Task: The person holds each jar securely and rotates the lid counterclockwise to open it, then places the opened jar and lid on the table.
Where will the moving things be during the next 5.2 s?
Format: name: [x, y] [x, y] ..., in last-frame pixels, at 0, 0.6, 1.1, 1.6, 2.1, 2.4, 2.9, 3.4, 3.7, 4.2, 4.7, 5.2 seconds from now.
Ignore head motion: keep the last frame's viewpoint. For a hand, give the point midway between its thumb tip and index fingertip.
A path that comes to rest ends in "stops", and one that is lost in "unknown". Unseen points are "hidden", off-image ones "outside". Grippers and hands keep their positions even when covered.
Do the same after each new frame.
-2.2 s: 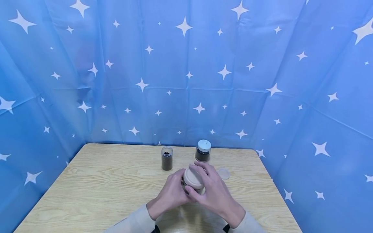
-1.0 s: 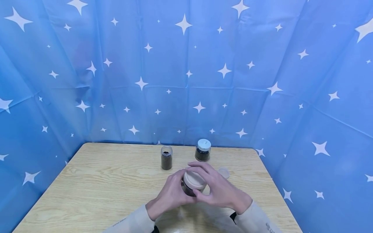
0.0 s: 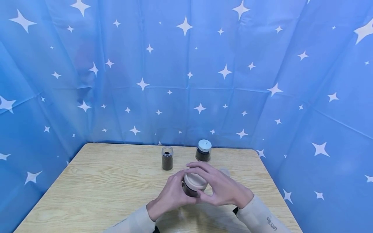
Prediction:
round beige lid: [195, 181] [195, 179] [194, 178] [194, 178] [194, 178] [194, 178] [195, 179] [196, 178] [199, 176] [204, 171] [209, 167] [208, 170]
right hand: [196, 183] [193, 180] [192, 175] [192, 176] [192, 177] [192, 178] [195, 183] [197, 184] [199, 180] [204, 172] [209, 166] [208, 167]

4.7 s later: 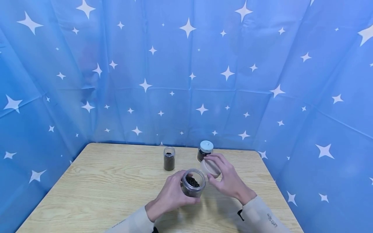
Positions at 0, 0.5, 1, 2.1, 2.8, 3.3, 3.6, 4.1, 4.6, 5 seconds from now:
wide glass jar with dark contents: [192, 184] [191, 184] [190, 183] [186, 182] [186, 179] [187, 173] [188, 169] stops
left hand: [201, 189] [199, 187] [198, 186] [196, 186] [194, 182] [195, 176] [196, 171] stops
right hand: [211, 167] [210, 168] [208, 174] [206, 173] [208, 171] [212, 170] [217, 169] [219, 170] [220, 167] [220, 162]

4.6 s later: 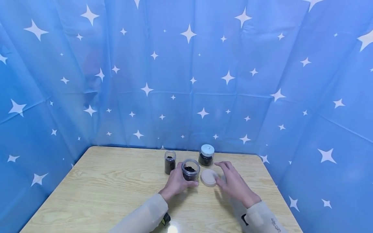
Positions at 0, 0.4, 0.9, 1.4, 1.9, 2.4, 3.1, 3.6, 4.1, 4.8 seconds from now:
glass jar with brown handle: [206, 159] [206, 159] [206, 159] [206, 159] [206, 159] [206, 158] [206, 159] [207, 159] [209, 160] [211, 170]
light blue lid: [207, 150] [207, 150] [207, 150] [207, 150] [207, 150] [207, 150] [207, 151] [209, 151] [211, 151] [213, 161]
left hand: [196, 173] [195, 175] [188, 180] [186, 180] [186, 181] [190, 183] [191, 185] [191, 185] [191, 186] [189, 181]
right hand: [221, 171] [221, 165] [219, 161] [218, 158] [217, 155] [214, 154] [210, 158] [213, 157] [215, 156] [214, 166]

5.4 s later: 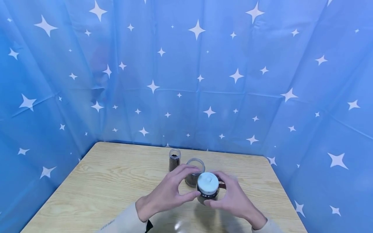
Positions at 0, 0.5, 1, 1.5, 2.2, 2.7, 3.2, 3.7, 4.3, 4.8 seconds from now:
glass jar with brown handle: [208, 191] [202, 204] [201, 208] [200, 209] [198, 202] [198, 200] [199, 200] [206, 195] [206, 187] [205, 181]
light blue lid: [208, 183] [202, 195] [200, 198] [199, 201] [198, 192] [198, 190] [199, 190] [205, 186] [206, 178] [205, 171]
left hand: [205, 183] [210, 197] [210, 202] [210, 205] [209, 196] [209, 193] [210, 194] [214, 189] [215, 181] [214, 174]
right hand: [209, 188] [204, 201] [202, 203] [202, 204] [200, 198] [200, 196] [201, 196] [208, 192] [208, 181] [207, 176]

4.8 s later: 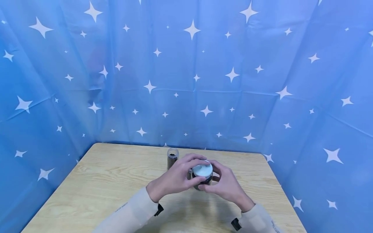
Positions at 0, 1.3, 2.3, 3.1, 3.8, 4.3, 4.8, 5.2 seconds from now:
light blue lid: [202, 169] [198, 162] [201, 171] stops
left hand: [211, 172] [208, 164] [211, 175] [209, 177] [210, 174] stops

